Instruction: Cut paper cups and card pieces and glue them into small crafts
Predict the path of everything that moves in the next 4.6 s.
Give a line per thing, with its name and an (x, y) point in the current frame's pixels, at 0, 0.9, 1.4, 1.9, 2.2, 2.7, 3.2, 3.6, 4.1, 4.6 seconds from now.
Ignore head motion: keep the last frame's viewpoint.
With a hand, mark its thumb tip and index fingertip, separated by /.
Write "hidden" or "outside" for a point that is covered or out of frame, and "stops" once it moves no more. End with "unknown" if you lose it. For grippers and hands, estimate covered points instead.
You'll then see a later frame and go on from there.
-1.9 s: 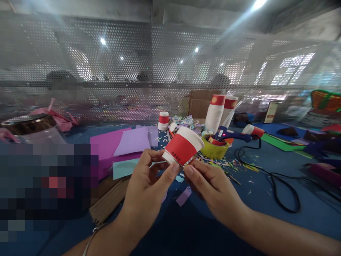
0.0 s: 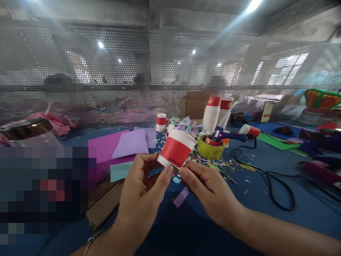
left hand: (173, 165)/(164, 159) (172, 165)/(160, 156) (173, 166)/(163, 157) (174, 168)/(162, 156) (176, 169)/(163, 159) (173, 167)/(164, 158) (176, 169)/(165, 159) (179, 170)/(166, 159) (174, 166)/(166, 155) (174, 164)/(166, 153)

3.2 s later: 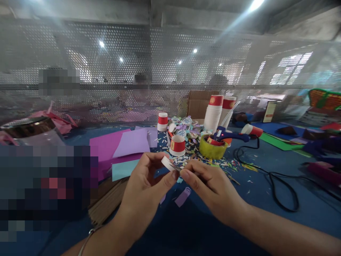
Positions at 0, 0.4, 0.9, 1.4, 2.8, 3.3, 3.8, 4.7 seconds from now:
white paper cup base: (169, 164) (170, 164) (171, 162) (174, 159) (173, 159) (174, 157) (171, 157) (169, 156)
left hand: (179, 168)/(168, 158) (182, 170)/(169, 159) (177, 165)/(168, 154) (177, 164)/(169, 152) (179, 166)/(167, 154) (177, 159)/(168, 150) (175, 160)/(168, 152) (174, 163)/(166, 149)
right hand: (182, 171)/(189, 186) (182, 172)/(188, 186) (184, 170)/(192, 185) (185, 169)/(191, 182) (183, 167)/(188, 179) stops

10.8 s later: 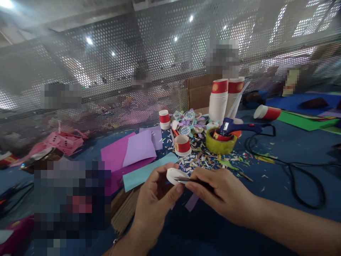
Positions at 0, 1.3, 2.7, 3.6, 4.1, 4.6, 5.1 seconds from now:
left hand: (183, 183)/(176, 166) (184, 185)/(174, 167) (186, 188)/(176, 170) (185, 190)/(175, 169) (186, 189)/(175, 170) (186, 188)/(175, 170) (189, 189)/(177, 171)
right hand: (188, 184)/(200, 194) (188, 187)/(201, 197) (187, 190)/(198, 198) (188, 193)/(199, 199) (188, 191)/(201, 200) (189, 189)/(200, 198) (190, 189)/(200, 197)

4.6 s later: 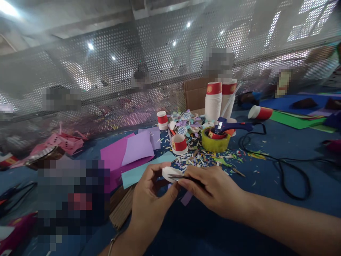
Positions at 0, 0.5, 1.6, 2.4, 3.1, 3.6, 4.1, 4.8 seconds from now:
white paper cup base: (172, 174) (173, 175) (165, 178) (164, 174) (165, 169) (168, 172) stops
small dark metal snips: (184, 177) (185, 178) (190, 174) (189, 180) (190, 193) (188, 196) (187, 206) (183, 207)
left hand: (179, 180)/(170, 165) (182, 181)/(171, 166) (172, 189)/(166, 162) (170, 187)/(169, 159) (164, 173)/(165, 160) (156, 169)/(159, 162) (159, 167)/(161, 161) (161, 133)/(158, 130)
right hand: (182, 181)/(192, 190) (183, 181)/(192, 189) (181, 179)/(190, 180) (182, 187)/(191, 184) (187, 201)/(194, 194) (186, 204)/(193, 196) (185, 215)/(191, 201) (182, 222)/(189, 205)

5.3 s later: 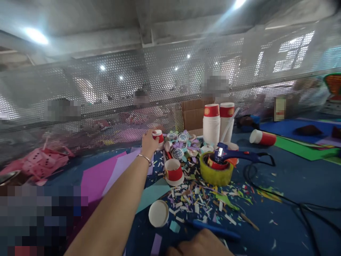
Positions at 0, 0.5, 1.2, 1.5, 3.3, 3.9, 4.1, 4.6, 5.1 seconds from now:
small dark metal snips: hidden hidden hidden hidden (203, 201) (200, 190) (200, 190) (203, 187) (201, 198)
red and white paper cup: (158, 138) (155, 133) (154, 125) (150, 124) (132, 188) (146, 132) (152, 131) (158, 142) (158, 142)
red and white paper cup: hidden hidden hidden hidden (172, 197) (146, 219) (146, 219) (146, 219) (128, 213)
left hand: (158, 134)/(155, 131) (154, 128)/(152, 124) (154, 120)/(151, 115) (146, 118)/(143, 115) (142, 171)/(139, 160) (149, 134)/(141, 127) (151, 127)/(148, 123) (162, 151)/(160, 143) (123, 203)/(136, 180)

